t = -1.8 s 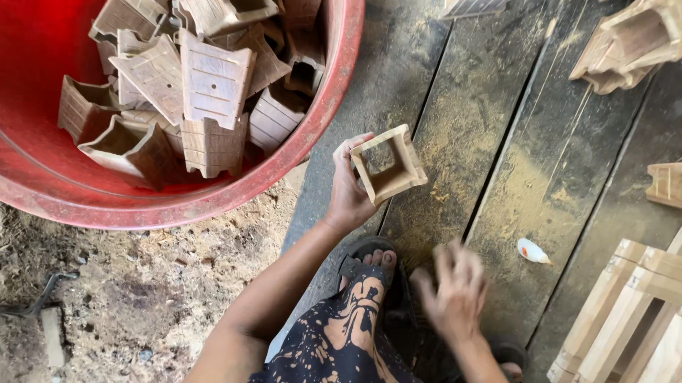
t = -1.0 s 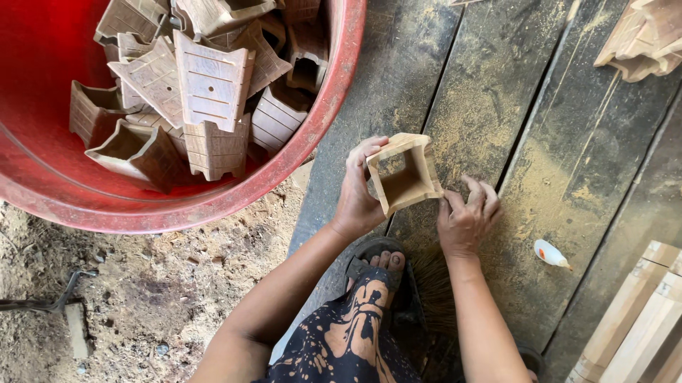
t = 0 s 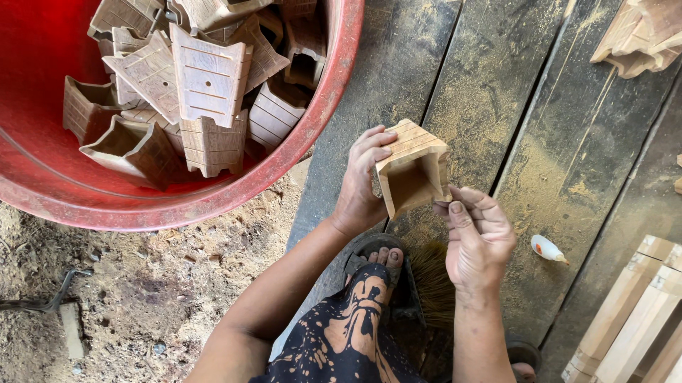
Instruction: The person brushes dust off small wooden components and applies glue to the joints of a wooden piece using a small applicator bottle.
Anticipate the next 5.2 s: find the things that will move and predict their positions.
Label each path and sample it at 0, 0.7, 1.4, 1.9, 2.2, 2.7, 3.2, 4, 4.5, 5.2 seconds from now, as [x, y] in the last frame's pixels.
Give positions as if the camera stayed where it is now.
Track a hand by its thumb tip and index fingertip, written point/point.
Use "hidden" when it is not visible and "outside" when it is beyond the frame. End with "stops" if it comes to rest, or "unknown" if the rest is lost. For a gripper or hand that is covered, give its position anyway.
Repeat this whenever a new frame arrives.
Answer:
hollow grooved wooden piece: [410, 167] [412, 168] [402, 167] [397, 164] [401, 160] [414, 166] [413, 163] [395, 162] [400, 166] [409, 169]
left hand: [421, 188]/[391, 151] [422, 193]/[395, 156] [412, 187]/[383, 151] [404, 178]/[378, 144] [407, 176]/[379, 141] [408, 174]/[397, 147] [407, 172]/[395, 145] [398, 176]/[374, 140] [410, 187]/[377, 140] [417, 195]/[384, 144]
right hand: [454, 203]/[460, 194] [448, 199]/[459, 189] [462, 202]/[468, 196] [446, 195]/[449, 192] [451, 204]/[451, 205] [402, 215]/[401, 210] [406, 221]/[395, 202] [460, 210]/[465, 204] [447, 195]/[448, 196] [395, 218]/[391, 212]

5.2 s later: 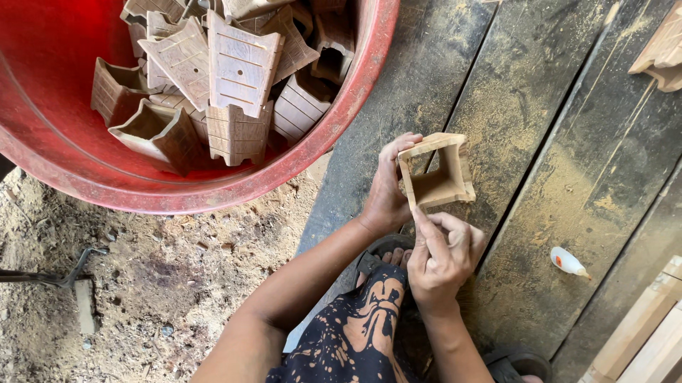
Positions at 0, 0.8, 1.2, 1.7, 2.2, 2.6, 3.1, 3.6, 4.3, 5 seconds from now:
small white glue bottle: [568, 262] [568, 262] [568, 262] [521, 249] [485, 241] [483, 241] [481, 241] [478, 242] [490, 244] [492, 245]
left hand: [441, 198]/[413, 145] [437, 195]/[413, 145] [436, 199]/[417, 153] [433, 194]/[414, 153] [439, 204]/[420, 157] stops
right hand: [419, 219]/[415, 213] [474, 248]/[478, 245] [548, 253]/[593, 265] [509, 245]/[533, 237] [476, 240]/[498, 233] [474, 238]/[493, 231] [473, 239]/[491, 231] [474, 237]/[489, 231] [476, 243]/[498, 233] [479, 243]/[501, 234]

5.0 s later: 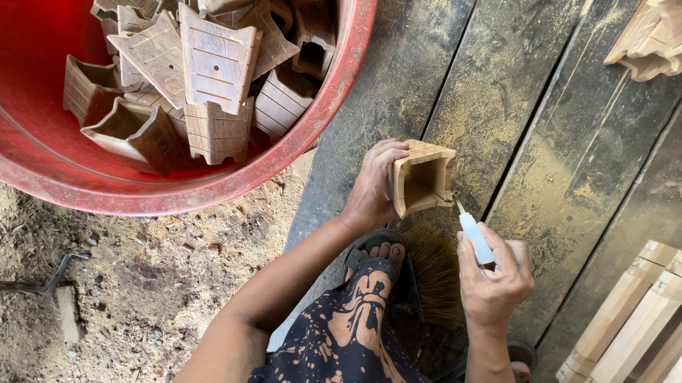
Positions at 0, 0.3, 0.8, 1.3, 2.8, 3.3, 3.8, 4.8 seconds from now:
hollow grooved wooden piece: [423, 178] [421, 174] [422, 175] [423, 175] [63, 16] [95, 77] stops
hollow grooved wooden piece: hidden hidden hidden hidden outside outside outside [434, 190]
small white glue bottle: [475, 237] [437, 246] [423, 243] [422, 244] [551, 256] [570, 269] [570, 269] [546, 258]
left hand: [424, 198]/[403, 153] [421, 194]/[402, 151] [423, 197]/[402, 152] [425, 198]/[404, 152] [131, 44]/outside [125, 79]/[102, 114] [279, 95]/[171, 70] [441, 221]/[409, 152]
right hand: [463, 236]/[484, 226] [428, 248]/[447, 235] [417, 242]/[430, 231] [416, 241]/[428, 231] [536, 248]/[558, 256] outside outside [535, 256]/[558, 251]

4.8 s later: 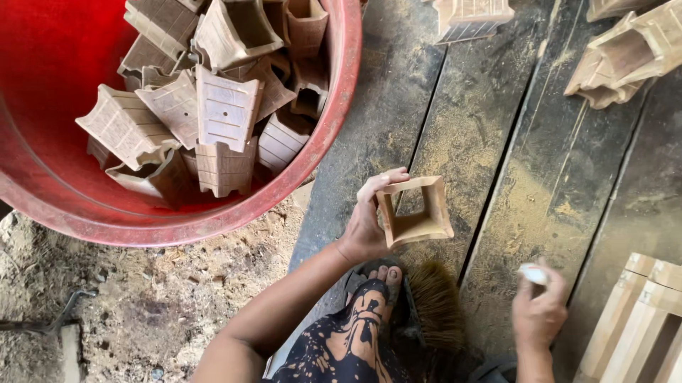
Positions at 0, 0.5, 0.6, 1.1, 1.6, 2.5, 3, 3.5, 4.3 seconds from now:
hollow grooved wooden piece: [415, 211] [412, 210] [412, 210] [391, 194] [385, 201] [400, 186] [393, 181] [412, 179] [396, 170]
small white glue bottle: [534, 274] [552, 259] [551, 259] [557, 261] stops
hand brush with dark handle: [426, 306] [426, 306] [426, 306] [427, 303] [446, 275] [461, 215] [479, 225] [484, 233] [482, 235]
left hand: [425, 239]/[390, 179] [421, 241]/[386, 178] [420, 239]/[388, 180] [398, 221]/[371, 175] [375, 203]/[367, 191] [380, 182]/[396, 173] [363, 178]/[386, 167] [387, 177]/[403, 171] [391, 184]/[386, 163]
right hand: [524, 274]/[544, 267] [542, 261]/[567, 259] [542, 264]/[572, 261] [405, 340]/[410, 305] [446, 316]/[445, 291] [496, 246]/[501, 233] [491, 244]/[495, 231] [498, 260]/[501, 245] [504, 249]/[506, 250]

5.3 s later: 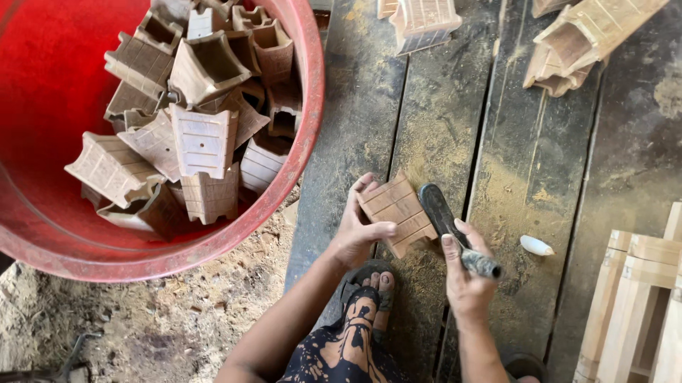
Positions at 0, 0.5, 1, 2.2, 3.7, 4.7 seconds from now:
hollow grooved wooden piece: [397, 214] [383, 212] [373, 218] [361, 204] [366, 208] [381, 194]
hand brush with dark handle: [441, 217] [476, 210] [468, 218] [438, 222] [462, 216] [522, 209]
left hand: [389, 229]/[370, 176] [386, 229]/[359, 175] [363, 230]/[362, 169] [347, 195]/[367, 189] [337, 187]/[376, 190] [389, 223]/[355, 170]
right hand: [451, 246]/[457, 228] [490, 232]/[492, 220] [474, 221]/[480, 220] [473, 246]/[468, 231] [487, 226]/[482, 221] [548, 221]/[552, 220]

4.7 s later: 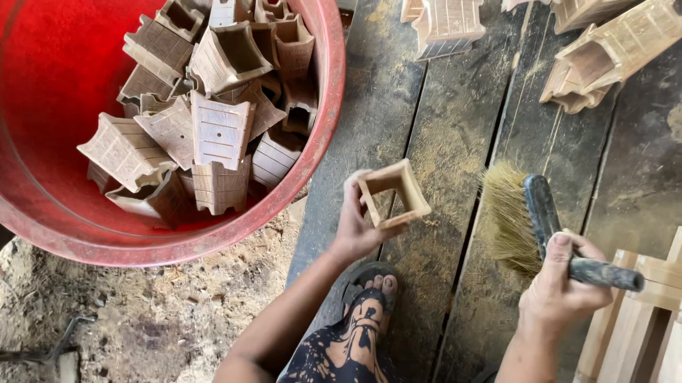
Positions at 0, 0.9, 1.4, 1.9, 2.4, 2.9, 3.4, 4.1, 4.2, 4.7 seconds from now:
hollow grooved wooden piece: [393, 195] [408, 206] [303, 166] [151, 121] [145, 127] stops
hollow grooved wooden piece: [449, 29] [449, 29] [449, 29] [449, 29] [449, 29] [443, 64] [424, 175] [430, 190] [425, 185] [420, 184]
hand brush with dark handle: [538, 221] [499, 235] [550, 245] [476, 244] [455, 246] [486, 240] [508, 186] [489, 220] [474, 240] [455, 221]
left hand: [404, 225]/[373, 169] [416, 226]/[393, 185] [318, 178]/[265, 146] [192, 116]/[105, 83] [417, 41]/[393, 32] [443, 81]/[435, 66] [413, 188]/[418, 159] [405, 197]/[434, 171] [398, 194]/[433, 164] [392, 198]/[418, 164]
right hand: [564, 235]/[568, 235] [534, 256]/[531, 256] [571, 265]/[576, 270] [489, 259]/[492, 262] [473, 252]/[473, 257] [500, 257]/[512, 258] [530, 224]/[534, 214] [521, 257]/[522, 248] [505, 252]/[506, 247] [489, 237]/[488, 231]

